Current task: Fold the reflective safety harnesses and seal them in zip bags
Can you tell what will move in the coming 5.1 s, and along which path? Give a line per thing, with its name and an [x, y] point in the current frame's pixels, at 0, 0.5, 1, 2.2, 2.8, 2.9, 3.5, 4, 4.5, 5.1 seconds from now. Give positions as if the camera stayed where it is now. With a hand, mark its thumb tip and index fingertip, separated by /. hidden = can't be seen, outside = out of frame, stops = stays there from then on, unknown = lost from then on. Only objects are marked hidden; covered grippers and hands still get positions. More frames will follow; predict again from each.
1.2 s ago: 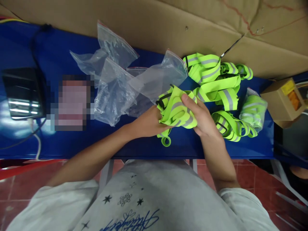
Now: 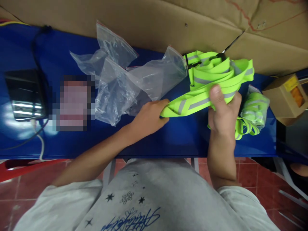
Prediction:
neon reflective safety harness: [212, 87] [206, 94] [178, 121] [207, 89] [242, 83] [231, 83] [189, 98] [187, 93] [176, 99] [184, 120]
clear zip bag: [159, 74] [159, 74] [159, 74] [159, 74] [181, 93] [184, 99] [147, 107] [135, 106] [127, 105] [143, 106]
left hand: [167, 115]/[169, 112] [183, 123]/[183, 107] [179, 130]/[182, 97] [185, 114]/[175, 70] [174, 106]/[184, 75] [178, 112]/[186, 81] [187, 114]/[168, 72] [184, 109]/[175, 75] [180, 110]/[171, 74] [181, 124]/[187, 92]
right hand: [212, 85]/[209, 83] [215, 83]/[200, 82] [178, 100]/[167, 110] [214, 83]/[213, 77] [258, 78]/[257, 65] [241, 81]/[244, 68] [184, 104]/[199, 83] [182, 100]/[194, 84] [170, 108]/[177, 98] [182, 127]/[181, 116]

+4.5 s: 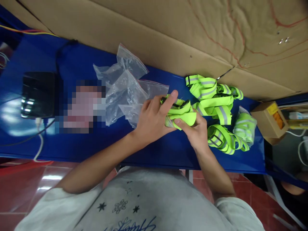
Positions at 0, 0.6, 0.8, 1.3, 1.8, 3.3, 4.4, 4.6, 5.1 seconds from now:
neon reflective safety harness: [179, 113] [184, 131] [185, 132] [179, 134] [180, 138] [178, 136] [172, 138] [167, 144] [163, 154]
clear zip bag: [137, 115] [149, 116] [151, 116] [141, 119] [139, 128] [151, 152] [155, 151] [157, 151] [162, 154]
left hand: [181, 123]/[177, 93] [181, 135]/[188, 108] [180, 137]/[187, 109] [179, 146]/[181, 118] [185, 150]/[173, 132] [188, 146]/[173, 140] [189, 147]/[179, 134] [192, 143]/[182, 133] [185, 144]/[185, 127]
right hand: [173, 120]/[179, 112] [182, 138]/[182, 128] [184, 139]/[183, 128] [182, 142]/[180, 130] [184, 141]/[175, 131] [177, 135]/[176, 133] [179, 154]/[171, 130] [180, 144]/[171, 129] [181, 152]/[173, 133]

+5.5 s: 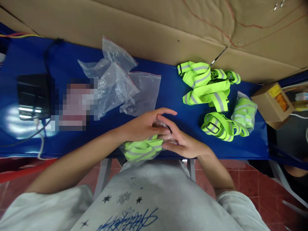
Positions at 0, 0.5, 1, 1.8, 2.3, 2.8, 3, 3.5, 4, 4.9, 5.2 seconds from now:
neon reflective safety harness: [143, 148] [158, 136] [155, 125] [148, 133] [150, 131] [149, 131] [150, 130] [152, 128] [153, 128] stops
clear zip bag: [144, 146] [161, 131] [158, 119] [151, 129] [153, 126] [153, 125] [153, 125] [154, 124] [155, 124] stops
left hand: [171, 132]/[177, 116] [171, 117]/[175, 121] unknown
right hand: [163, 147]/[157, 116] [180, 122]/[177, 111] [183, 110]/[182, 106] [176, 129]/[169, 131] [179, 130]/[177, 127] [179, 122]/[181, 123] [178, 121]/[179, 121] [178, 121]/[182, 122] [177, 119]/[182, 121] [174, 119]/[176, 121] [172, 118]/[175, 119]

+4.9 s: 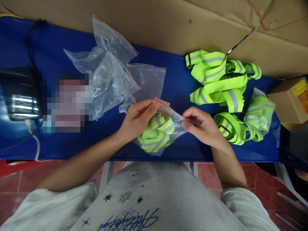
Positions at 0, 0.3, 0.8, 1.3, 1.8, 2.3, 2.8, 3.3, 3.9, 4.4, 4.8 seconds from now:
neon reflective safety harness: [156, 133] [158, 135] [160, 138] [161, 141] [161, 142] [158, 141] [176, 120] [175, 115] hidden hidden hidden
clear zip bag: [159, 128] [161, 130] [162, 134] [163, 137] [162, 139] [159, 137] [178, 115] [174, 109] [191, 118] [298, 101] [263, 103]
zip bag packed with a neon harness: [259, 111] [259, 111] [259, 111] [259, 111] [259, 111] [259, 111] [267, 116] [229, 110] [192, 136] [298, 104] [266, 104]
left hand: [162, 101]/[170, 107] [164, 104]/[171, 109] [168, 111]/[175, 111] [170, 112]/[175, 112] [170, 115]/[169, 119] [167, 111]/[166, 114] [174, 120]/[173, 107] [169, 112]/[166, 99] [170, 158]/[178, 106] [178, 135]/[182, 131] [162, 114]/[166, 111]
right hand: [181, 123]/[184, 124] [179, 121]/[182, 122] [178, 121]/[180, 122] [175, 123]/[178, 123] [174, 122]/[176, 123] [172, 127]/[171, 122] [261, 109]/[272, 108] [219, 125]/[244, 111] [193, 151]/[190, 127] [285, 104]/[284, 97] [297, 119]/outside

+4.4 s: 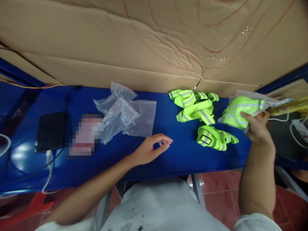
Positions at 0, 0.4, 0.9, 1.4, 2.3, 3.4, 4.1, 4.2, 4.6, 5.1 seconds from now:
clear zip bag: [243, 110] [226, 114] stops
zip bag packed with a neon harness: [245, 112] [229, 115] stops
neon reflective safety harness: [215, 138] [215, 138] [199, 138] [181, 123] [179, 139] [182, 145] [190, 137] [190, 136] [193, 137] [198, 137]
crumpled clear zip bag: [119, 118] [119, 118] [122, 114] [139, 115] [143, 110] stops
left hand: [170, 145]/[173, 142] [156, 130]/[159, 128] [133, 121]/[119, 101] [146, 128]/[157, 118] [174, 161]/[174, 151] [151, 165]/[156, 154] [147, 166]/[146, 165] [150, 160]/[155, 156] [156, 147]/[166, 141] [163, 152]/[172, 144]
right hand: [239, 113]/[239, 109] [251, 122]/[262, 118] [197, 145]/[200, 135] [176, 133]/[174, 119] [193, 133]/[183, 132] [172, 157]/[167, 146] [185, 148]/[181, 140] [173, 152]/[170, 142] [171, 155]/[169, 149] [178, 147]/[175, 149]

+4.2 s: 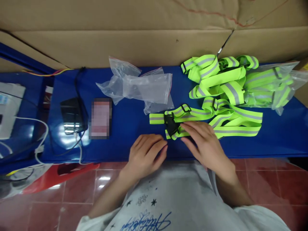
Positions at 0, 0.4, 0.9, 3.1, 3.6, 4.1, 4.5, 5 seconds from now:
neon reflective safety harness: [208, 120] [213, 121] [220, 122] hidden hidden [194, 135] [195, 129] [184, 133]
left hand: [161, 146]/[165, 142] [167, 132]/[178, 125] [175, 137]/[186, 129] unknown
right hand: [186, 138]/[182, 127] [184, 141]/[181, 134] [193, 133]/[189, 135] unknown

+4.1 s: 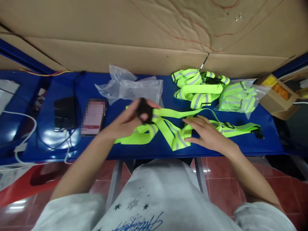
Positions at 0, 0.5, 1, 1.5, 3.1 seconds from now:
neon reflective safety harness: [177, 128] [181, 127] [172, 131] [164, 134] hidden
left hand: [147, 116]/[154, 108] [169, 110]/[171, 107] unknown
right hand: [185, 141]/[181, 123] [184, 160]/[178, 160] [235, 143]/[256, 133] [252, 126]/[245, 130] unknown

